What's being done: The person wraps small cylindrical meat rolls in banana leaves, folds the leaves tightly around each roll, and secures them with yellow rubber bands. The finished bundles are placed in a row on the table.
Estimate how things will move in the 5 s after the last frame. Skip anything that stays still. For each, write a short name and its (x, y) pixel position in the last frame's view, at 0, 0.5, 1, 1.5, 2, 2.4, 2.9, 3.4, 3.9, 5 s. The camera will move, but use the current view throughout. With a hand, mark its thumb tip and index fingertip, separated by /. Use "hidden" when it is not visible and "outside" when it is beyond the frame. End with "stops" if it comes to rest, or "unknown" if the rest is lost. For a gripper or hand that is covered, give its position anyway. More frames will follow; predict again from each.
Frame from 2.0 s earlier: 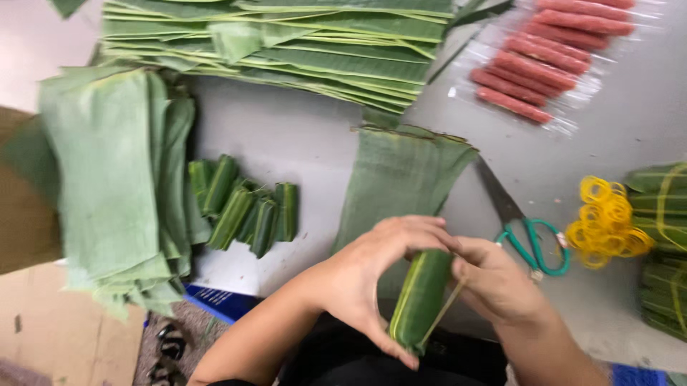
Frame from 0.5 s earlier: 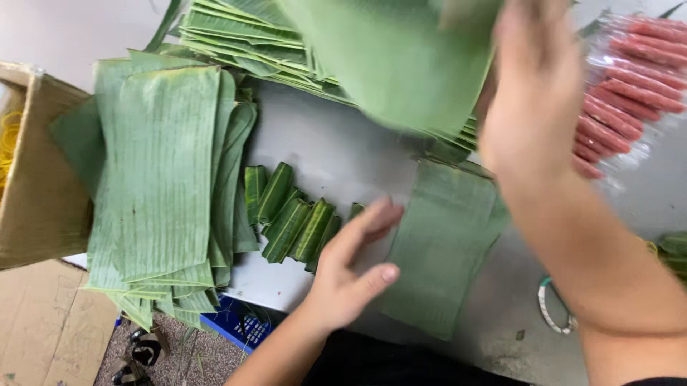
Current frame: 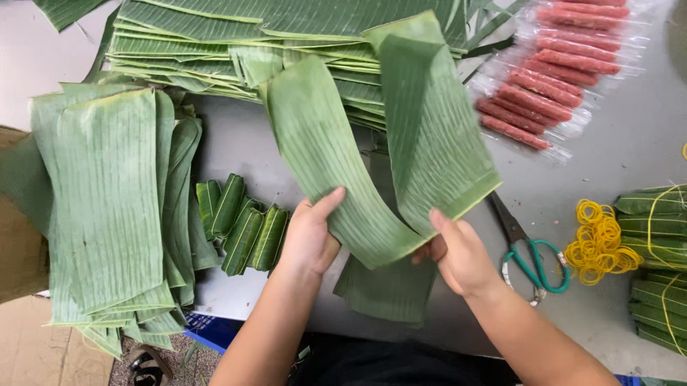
large banana leaf: (386, 161) (406, 173) (397, 168) (336, 182) (415, 210) (314, 182) (175, 250) outside outside (425, 290)
green-handled scissors: (518, 241) (518, 241) (518, 241) (518, 241) (518, 241) (522, 234) (495, 236) (249, 330) (203, 357) (537, 243)
left hand: (333, 188)/(342, 179) (316, 195)/(340, 188) (366, 214)/(375, 208) (332, 196)/(351, 203) (387, 212)/(417, 199) (329, 201)/(347, 182) (243, 232)/(229, 216) (139, 371)/(76, 368) outside (409, 240)/(432, 244)
right hand: (435, 218)/(416, 221) (423, 254)/(420, 237) (454, 241)/(449, 206) (485, 268)/(470, 257) (408, 247)/(430, 193) (527, 260)/(542, 235) (482, 274)/(514, 232) (251, 353)/(262, 354) (186, 365)/(228, 383) (457, 319)/(449, 287)

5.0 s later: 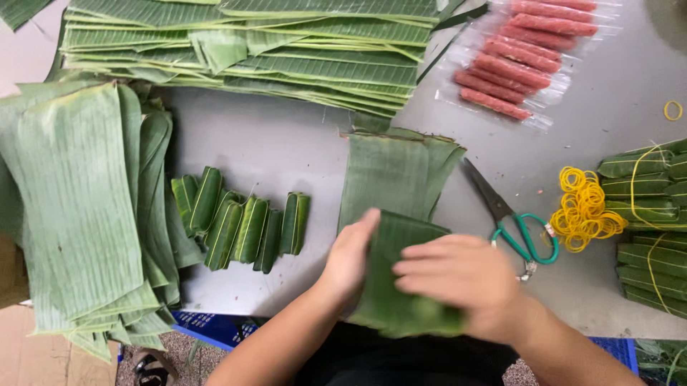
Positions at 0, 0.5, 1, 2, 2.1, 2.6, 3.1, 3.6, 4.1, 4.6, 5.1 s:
large banana leaf: (395, 273) (389, 216) (389, 222) (378, 223) (379, 223) (384, 208) (386, 206) (374, 244) (375, 239) hidden hidden
plastic-wrapped pink meat roll: (502, 83) (504, 78) (496, 97) (389, 241) (388, 240) hidden hidden hidden hidden hidden hidden
banana leaf wrapper: (384, 182) (384, 182) (384, 182) (384, 182) (384, 182) (384, 182) (384, 182) (380, 201) (380, 201) (384, 209) (384, 206)
left hand: (378, 224)/(403, 226) (368, 252)/(393, 234) (398, 304)/(400, 251) (364, 248)/(358, 250) (367, 252)/(363, 248) (370, 234)/(381, 209) (374, 232)/(382, 210) (374, 305)/(384, 282) (377, 296)/(387, 265) (385, 227)/(382, 213) (383, 230)/(380, 215)
right hand: (427, 301)/(416, 269) (530, 101)/(530, 95) (499, 124)/(511, 117) (408, 245)/(422, 243) (408, 246)/(409, 236) (398, 239)/(395, 222) (409, 232)/(395, 211) (406, 263)/(391, 236) (411, 297)/(393, 241) (410, 255)/(399, 231) (402, 240)/(397, 218)

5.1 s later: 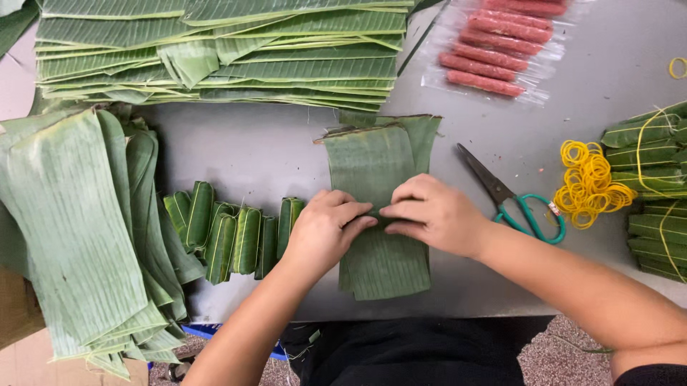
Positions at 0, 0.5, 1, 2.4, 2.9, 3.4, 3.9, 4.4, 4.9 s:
banana leaf wrapper: (376, 198) (372, 182) (386, 231) (393, 259) (404, 304) (423, 285) (438, 300) (431, 266) (430, 263)
yellow rubber band: hidden hidden hidden hidden hidden hidden hidden (588, 156) (550, 181)
left hand: (373, 224)/(368, 209) (371, 202)/(360, 170) (388, 254)/(374, 204) (402, 292)/(401, 224) (376, 276)/(437, 276) (417, 320)/(418, 239) (438, 317)/(425, 250) (436, 318)/(417, 217) (432, 318)/(417, 216)
right hand: (392, 232)/(385, 210) (396, 200)/(377, 179) (407, 238)/(391, 178) (404, 305)/(385, 251) (391, 293)/(392, 272) (423, 254)/(409, 251) (439, 257)/(424, 257) (567, 170)/(575, 158) (560, 197)/(559, 193)

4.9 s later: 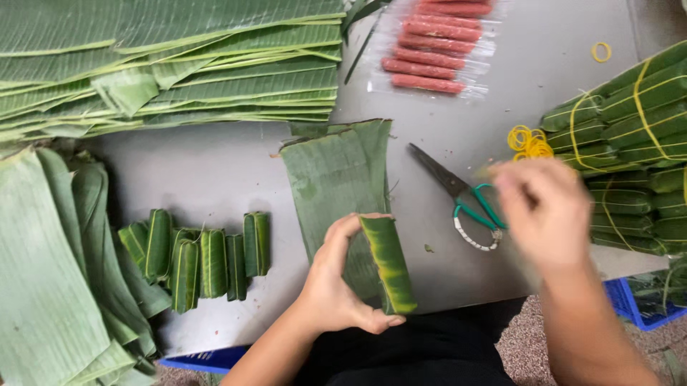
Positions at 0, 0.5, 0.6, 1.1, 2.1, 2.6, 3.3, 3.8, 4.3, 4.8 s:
banana leaf wrapper: (388, 265) (367, 270) (345, 251) (268, 227) (310, 329) (214, 260) (227, 264) stops
yellow rubber band: (488, 172) (379, 246) (351, 266) (336, 269) (346, 311) hidden hidden hidden hidden hidden
large banana leaf: hidden hidden hidden hidden hidden hidden (307, 79) (302, 171) (483, 93) (291, 155)
left hand: (397, 317)/(371, 220) (372, 309)/(340, 229) (359, 291)/(316, 211) (301, 271)/(279, 202) outside/(315, 271) (242, 306)/(237, 260) (231, 250)/(264, 191) (264, 218)/(275, 200) (83, 253)/(89, 265) (290, 220)/(295, 196)
right hand: (499, 185)/(498, 181) (393, 252)/(383, 261) (387, 293)/(381, 292) (400, 328)/(383, 312) (342, 271)/(330, 284) unknown

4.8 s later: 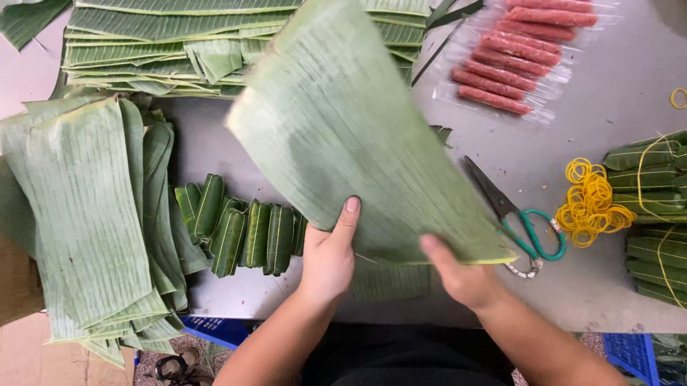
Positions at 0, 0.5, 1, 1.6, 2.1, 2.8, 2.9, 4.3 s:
large banana leaf: (360, 145) (233, 160) (352, 193) (136, 345) (349, 304) (384, 214) (385, 212) (384, 202)
plastic-wrapped pink meat roll: (493, 100) (493, 100) (493, 100) (493, 100) (493, 100) (491, 126) (454, 151) hidden
left hand: (348, 206)/(353, 184) (232, 174)/(255, 151) (321, 218)/(346, 178) (23, 358)/(34, 312) (319, 256)/(345, 255) (388, 274)/(401, 242) (391, 280)/(393, 241) (376, 242)/(377, 222)
right hand: (430, 233)/(429, 209) (510, 233)/(490, 249) (406, 242)/(404, 263) (363, 332)/(347, 319) (368, 338)/(337, 318) (486, 141)/(502, 131) (457, 180)/(470, 169) (396, 244)/(392, 226)

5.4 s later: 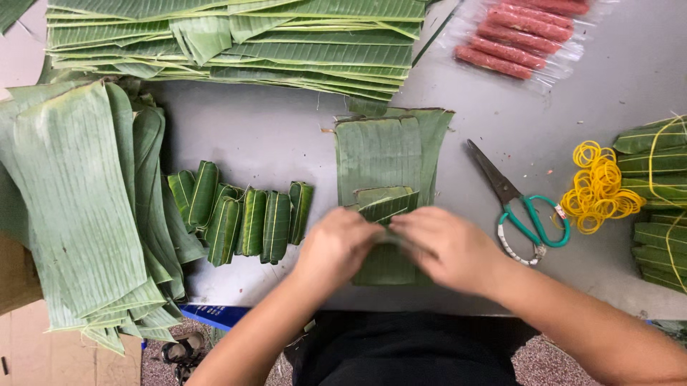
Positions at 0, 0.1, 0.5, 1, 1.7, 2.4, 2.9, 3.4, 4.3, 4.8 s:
banana leaf wrapper: (378, 161) (378, 161) (377, 170) (384, 182) (382, 186) (383, 215) (401, 250) (396, 255) (413, 253) (442, 277)
left hand: (374, 243)/(378, 228) (378, 225)/(373, 216) (380, 251)/(378, 230) (377, 231)/(375, 217) (375, 205)/(374, 180) (390, 239)/(387, 190) (401, 259)/(405, 211) (405, 277)/(402, 210) (414, 296)/(411, 218) (421, 302)/(438, 237)
right hand: (403, 254)/(396, 222) (401, 235)/(403, 211) (398, 250)/(394, 225) (396, 238)/(390, 215) (395, 205)/(389, 177) (407, 230)/(398, 176) (414, 300)/(405, 232) (406, 285)/(391, 229) (424, 271)/(415, 227) (449, 250)/(435, 242)

